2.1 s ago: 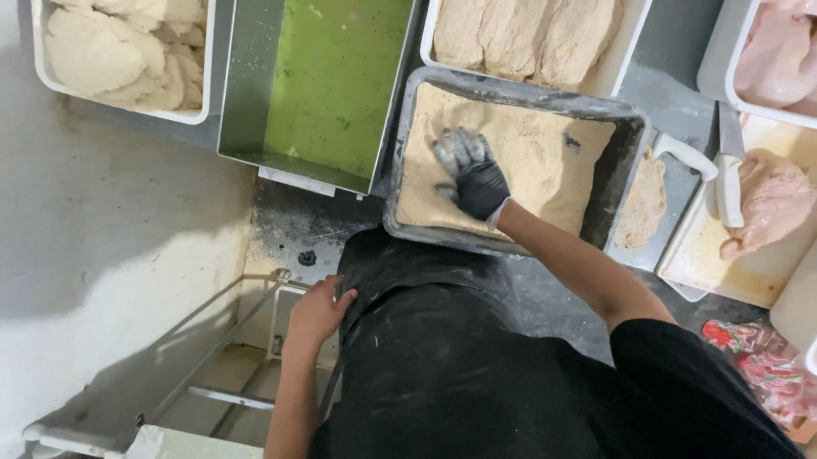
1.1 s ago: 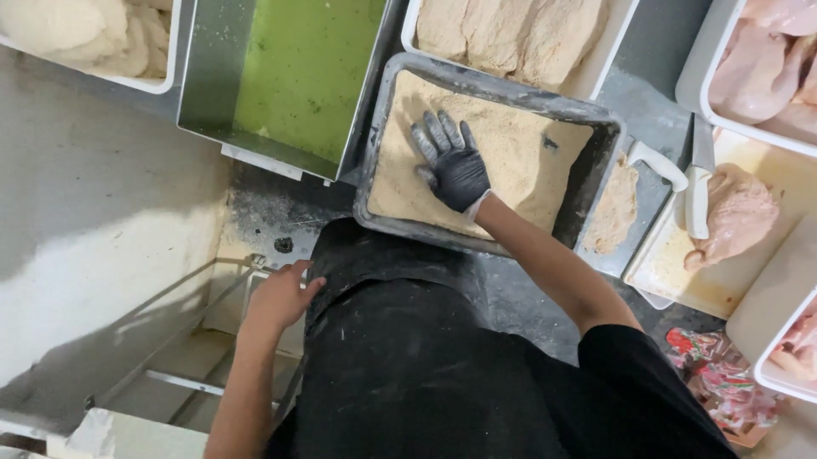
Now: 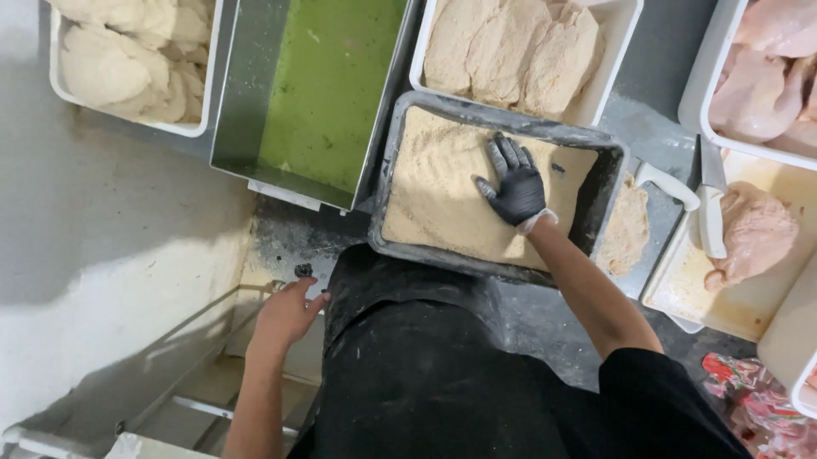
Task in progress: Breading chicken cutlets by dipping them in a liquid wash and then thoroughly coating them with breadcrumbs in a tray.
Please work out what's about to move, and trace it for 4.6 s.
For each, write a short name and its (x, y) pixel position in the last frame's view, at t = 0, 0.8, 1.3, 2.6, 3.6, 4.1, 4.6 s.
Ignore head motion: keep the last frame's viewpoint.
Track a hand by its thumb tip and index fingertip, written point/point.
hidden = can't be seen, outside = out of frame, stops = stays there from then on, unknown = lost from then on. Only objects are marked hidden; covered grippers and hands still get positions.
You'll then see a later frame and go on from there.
breaded chicken cutlet: hidden hidden hidden (534, 167) outside outside outside
left hand: (322, 292)/(312, 279) (342, 301)/(349, 277) (329, 293)/(329, 270) (312, 268)/(321, 242) outside outside outside
right hand: (475, 177)/(486, 137) (412, 203)/(404, 165) (472, 176)/(474, 135) (533, 170)/(556, 147) unknown

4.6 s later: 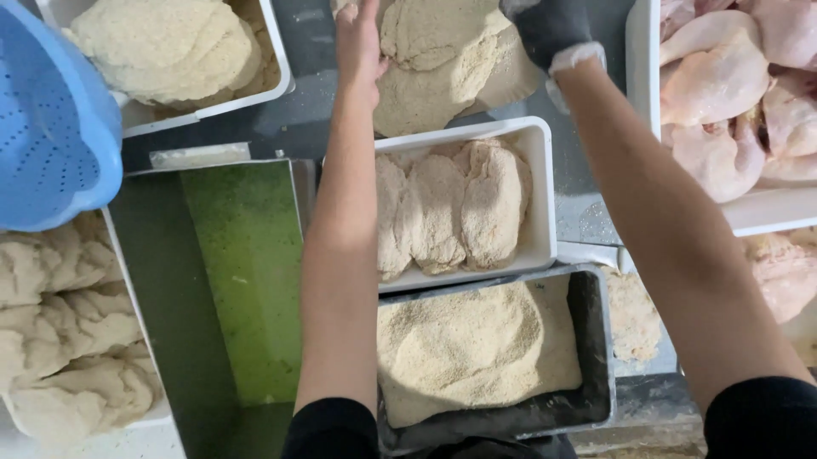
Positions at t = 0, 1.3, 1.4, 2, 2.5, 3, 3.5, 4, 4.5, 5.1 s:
breaded chicken cutlet: (440, 31) (407, 79) (407, 79) (407, 79) hidden hidden hidden hidden hidden hidden
breaded chicken cutlet: (493, 204) (489, 201) (489, 200) (489, 256) (256, 403) (275, 286) (267, 334) (229, 441) (277, 442) (441, 339)
left hand: (367, 1)/outside (511, 151)/(491, 128) (512, 158)/(490, 134) (476, 263)/(471, 246) (245, 421)/(229, 412) (253, 275)/(258, 283) (255, 345)/(251, 345) outside outside (467, 397)/(443, 361)

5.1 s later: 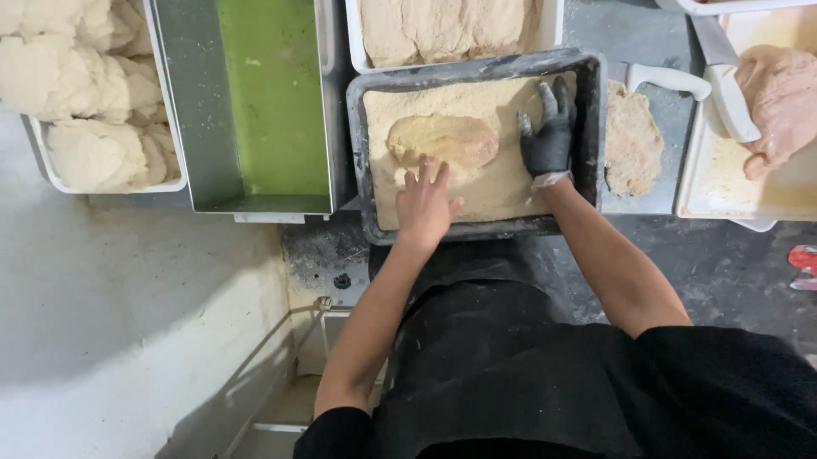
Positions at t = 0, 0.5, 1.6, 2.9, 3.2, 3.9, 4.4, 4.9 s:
breaded chicken cutlet: (442, 140) (441, 142) hidden hidden hidden (507, 103) (461, 138) (461, 138)
left hand: (461, 201)/(442, 167) (438, 199)/(409, 169) (410, 291)/(397, 270) (406, 320)/(414, 311) (360, 319)/(348, 303) (332, 282)/(326, 265) (344, 305)/(335, 291) (345, 317)/(335, 303)
right hand: (525, 114)/(543, 81) (530, 81)/(519, 79) (391, 177)/(372, 141) (451, 151)/(441, 109) (486, 124)/(494, 109) (534, 111)/(513, 65) (488, 225)/(473, 205) (423, 226)/(403, 208)

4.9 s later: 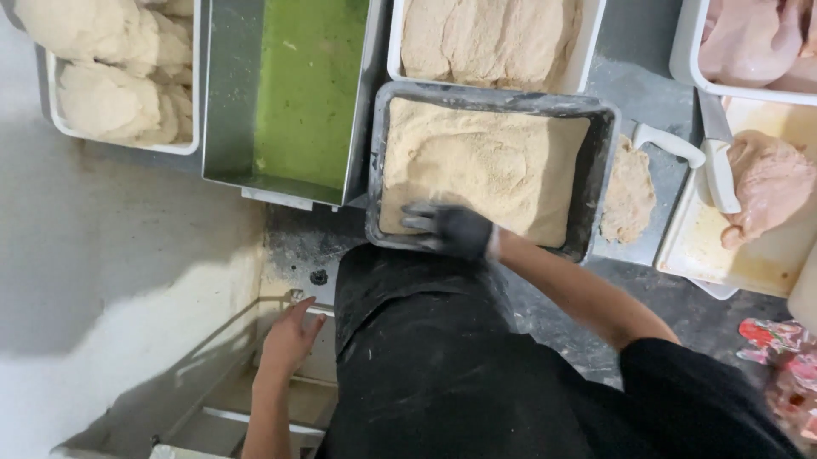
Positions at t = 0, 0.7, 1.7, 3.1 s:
left hand: (324, 316)/(315, 302) (331, 323)/(326, 308) (323, 330)/(319, 312) (325, 307)/(321, 286)
right hand: (418, 241)/(402, 221) (546, 153)/(562, 117) (429, 192)/(419, 149) (467, 161)/(466, 124)

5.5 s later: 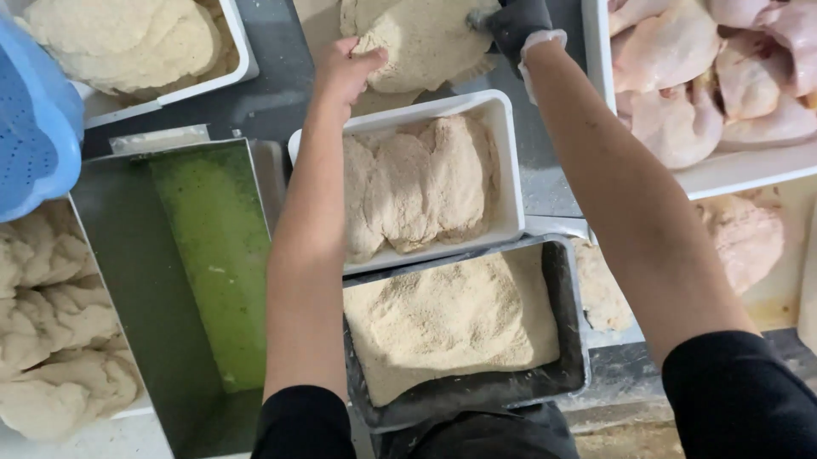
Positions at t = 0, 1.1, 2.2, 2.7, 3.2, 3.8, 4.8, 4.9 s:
breaded chicken cutlet: (428, 45) (405, 74) (405, 74) hidden hidden hidden hidden hidden
flat floured chicken cutlet: (603, 287) (583, 274) (597, 413) (375, 356) (260, 326) (247, 326) (240, 430) (244, 436)
left hand: (385, 50)/(351, 40) (415, 435)/(401, 395) (495, 427)/(491, 388) outside (234, 313)/(240, 301) (231, 326)/(238, 321) (210, 442)/(201, 434) (214, 451)/(204, 443)

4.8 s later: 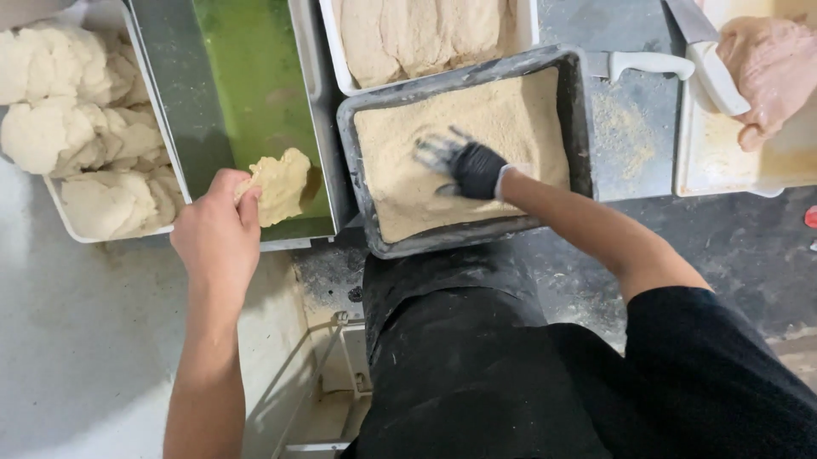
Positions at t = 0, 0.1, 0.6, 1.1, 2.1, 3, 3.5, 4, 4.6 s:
flat floured chicken cutlet: (280, 186) (284, 186) (407, 171) (443, 157) hidden hidden hidden hidden hidden
left hand: (253, 192)/(246, 187) (256, 195)/(248, 191) (460, 227)/(434, 171) (446, 200)/(429, 166) (386, 288)/(379, 270) (378, 303)/(371, 286) (372, 297)/(363, 282) (368, 290)/(356, 277) (338, 248)/(336, 259)
right hand: (423, 200)/(423, 155) (443, 178)/(442, 138) (511, 142)/(526, 116) (501, 104)/(491, 96) (421, 181)/(401, 140) (446, 132)/(438, 96) (437, 178)/(420, 139) (444, 165)/(427, 125) (479, 153)/(502, 115)

